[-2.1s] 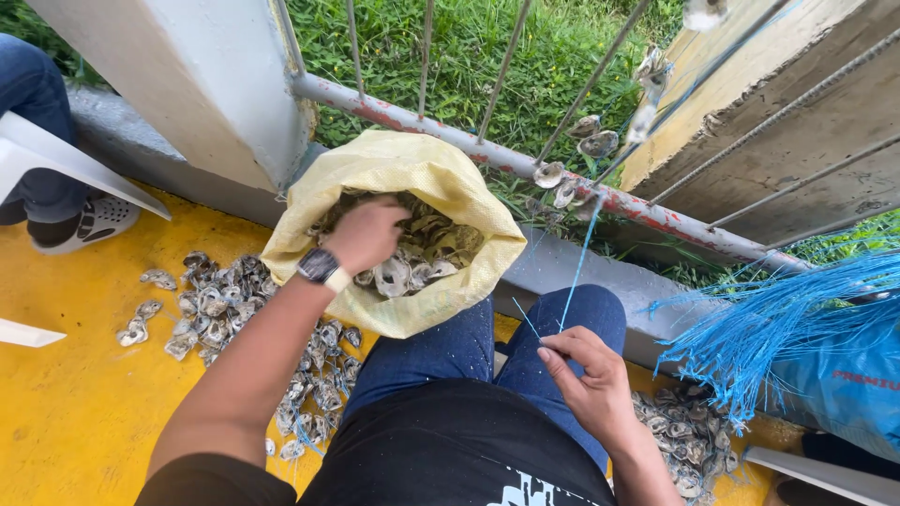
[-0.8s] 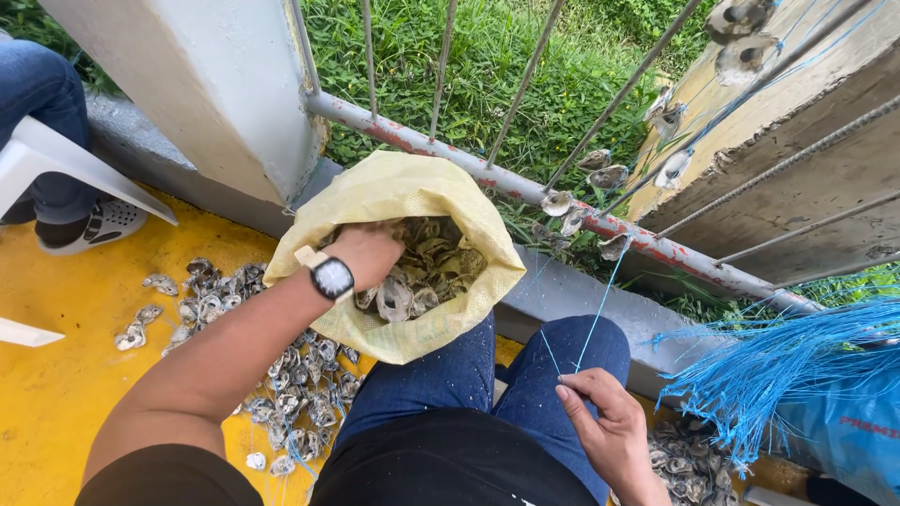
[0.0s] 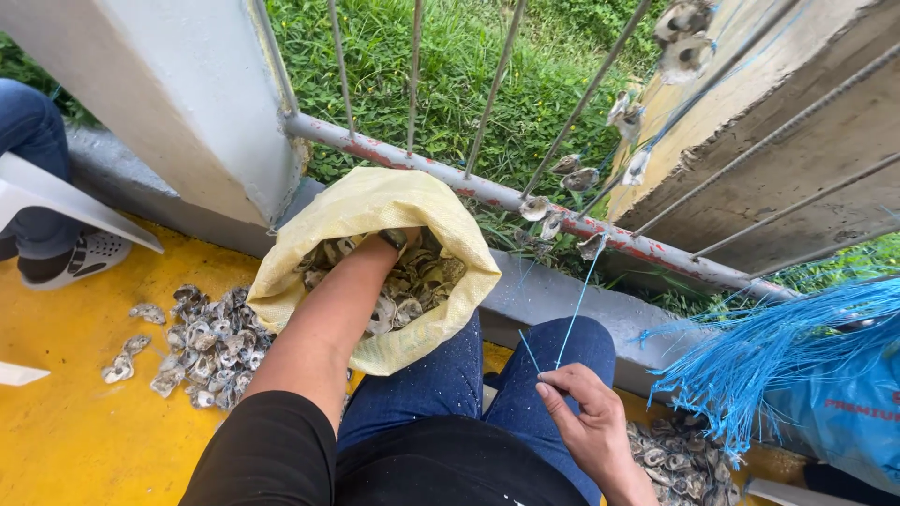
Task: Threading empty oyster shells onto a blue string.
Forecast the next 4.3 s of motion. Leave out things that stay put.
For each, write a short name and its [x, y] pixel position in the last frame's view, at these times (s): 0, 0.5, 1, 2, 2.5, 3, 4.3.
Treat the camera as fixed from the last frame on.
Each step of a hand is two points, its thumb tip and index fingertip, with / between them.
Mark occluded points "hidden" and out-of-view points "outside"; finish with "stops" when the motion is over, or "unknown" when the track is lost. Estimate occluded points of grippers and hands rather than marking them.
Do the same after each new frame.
blue string with shells: [593, 264] [564, 269] [587, 282] [591, 289] [565, 271] [585, 273] [607, 292]
white oyster shell: hidden [433, 297] [481, 331] [493, 339] [534, 357] [541, 351] [519, 352]
left hand: [421, 215]/[422, 202] [423, 293]/[430, 293] [471, 329]/[473, 330] [477, 334]/[487, 316] [529, 368]/[535, 347] [536, 352]/[533, 330] [515, 348]/[525, 332]
right hand: [541, 389]/[541, 379] [517, 395]/[517, 383] [530, 392]/[530, 383] [551, 392]/[550, 383] [559, 362]/[549, 355] [581, 368]/[575, 358] [567, 395]/[567, 387]

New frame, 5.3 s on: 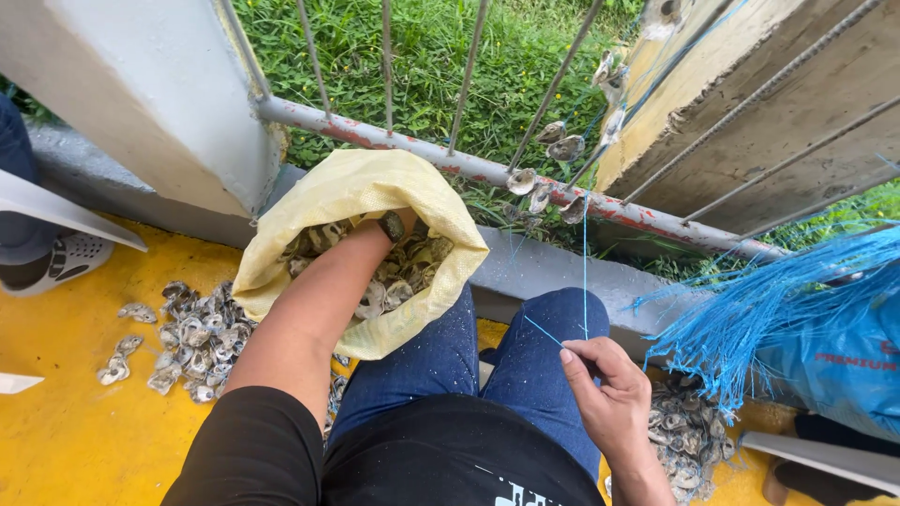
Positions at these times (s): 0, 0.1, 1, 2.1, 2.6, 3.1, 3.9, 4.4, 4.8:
blue string with shells: [585, 246] [584, 244] [576, 246] [572, 240] [575, 236] [566, 242] [563, 245] [578, 245] [572, 247]
left hand: [425, 207]/[434, 179] [426, 207]/[435, 183] [397, 235]/[402, 224] [419, 183]/[417, 165] [394, 195]/[398, 179] [403, 192]/[397, 177] [380, 220]/[383, 213] [382, 224]/[390, 213] [351, 225]/[362, 230]

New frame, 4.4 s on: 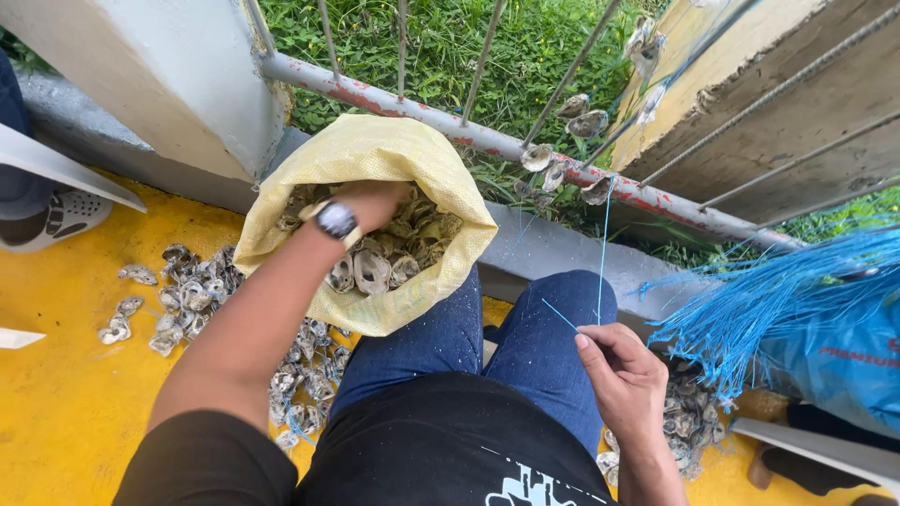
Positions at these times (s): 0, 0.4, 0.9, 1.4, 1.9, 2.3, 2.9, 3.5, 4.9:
blue string with shells: [606, 228] [599, 229] [607, 222] [599, 233] [598, 227] [598, 218] [594, 222] [583, 221] [585, 220]
small grey-white oyster shell: hidden hidden hidden hidden hidden hidden hidden [439, 260] [550, 337]
left hand: [395, 193]/[403, 182] [363, 192]/[374, 198] [408, 159]/[418, 147] [403, 219]/[418, 214] [393, 199]/[395, 206] [433, 164]/[439, 157] [433, 169]/[437, 153] [427, 256]/[433, 251] [555, 332]/[565, 322]
right hand: [579, 341]/[579, 332] [577, 342]/[574, 336] [576, 336]/[574, 329] [571, 343]/[570, 336] [566, 339]/[565, 333] [572, 329]/[571, 324] [568, 333]/[567, 329] [535, 337]/[536, 332] [569, 332]/[555, 314]

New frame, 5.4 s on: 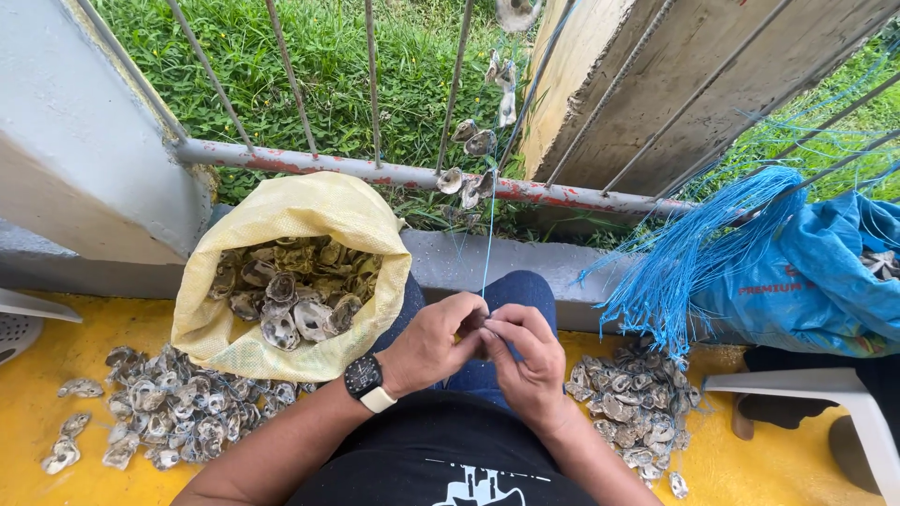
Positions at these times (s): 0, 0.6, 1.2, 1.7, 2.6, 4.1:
blue string with shells: [491, 225] [465, 244] [469, 249] [473, 250] [500, 218] [513, 219]
small grey-white oyster shell: [474, 322] hidden hidden hidden [475, 321] [458, 312]
left hand: [486, 334]/[479, 317] [454, 291]/[460, 284] [459, 291]/[463, 284] [461, 293]/[467, 285] [475, 311]/[474, 310] [444, 306]/[444, 287]
right hand: [485, 333]/[488, 324] [484, 347]/[484, 344] [472, 362]/[473, 366] [474, 367]/[477, 370] [478, 287]/[478, 285] [483, 363]/[481, 352]

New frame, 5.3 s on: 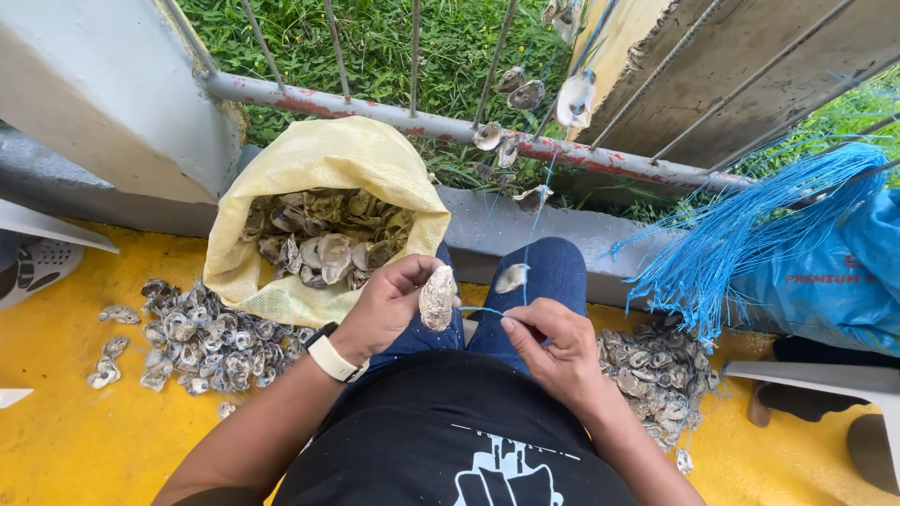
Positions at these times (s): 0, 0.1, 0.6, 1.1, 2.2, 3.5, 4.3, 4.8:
small grey-white oyster shell: [512, 277] [545, 273] [540, 275] [522, 266] [510, 265] [509, 267] [528, 275] [525, 269]
oblong cream oyster shell: [437, 298] [442, 297] [458, 311] [487, 320] [485, 320] [506, 320] [483, 306] [490, 338]
left hand: [441, 290]/[449, 277] [449, 292]/[456, 277] [460, 299]/[468, 292] [480, 310]/[487, 296] [505, 302]/[511, 290] [503, 310]/[508, 301] [482, 291]/[484, 284] [494, 305]/[507, 289]
right hand: [505, 324]/[505, 318] [508, 320]/[510, 317] [508, 317]/[510, 317] [506, 313]/[500, 309] [507, 314]/[501, 307] [515, 313]/[513, 315] [509, 310]/[513, 312] [507, 308]/[500, 300]

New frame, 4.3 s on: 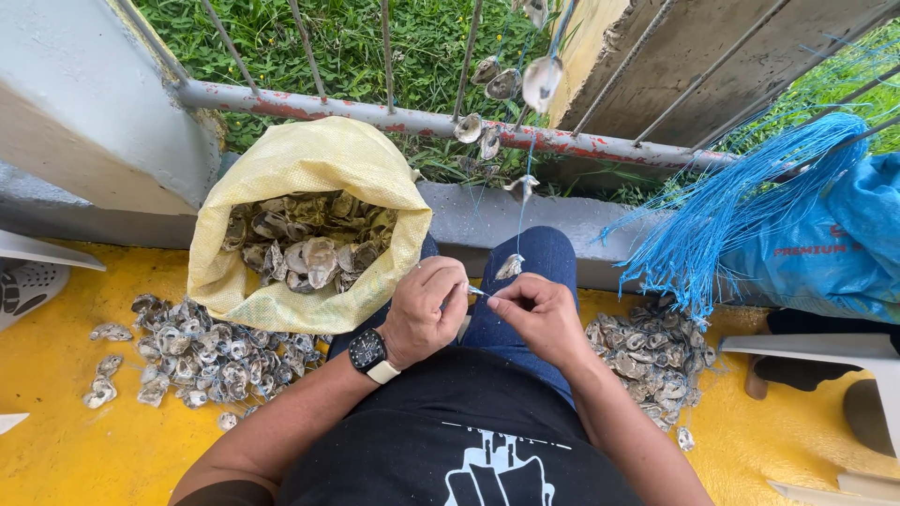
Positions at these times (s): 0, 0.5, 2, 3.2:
small grey-white oyster shell: [509, 266] [505, 259] [520, 249] [522, 268]
oblong cream oyster shell: [464, 299] [473, 331] hidden [471, 321]
left hand: [462, 285]/[463, 278] [474, 298]/[486, 281] [477, 296]/[483, 288] [481, 318]/[477, 312]
right hand: [494, 301]/[498, 303] [489, 300]/[483, 292] [496, 300]/[496, 297] [491, 308]/[497, 308]

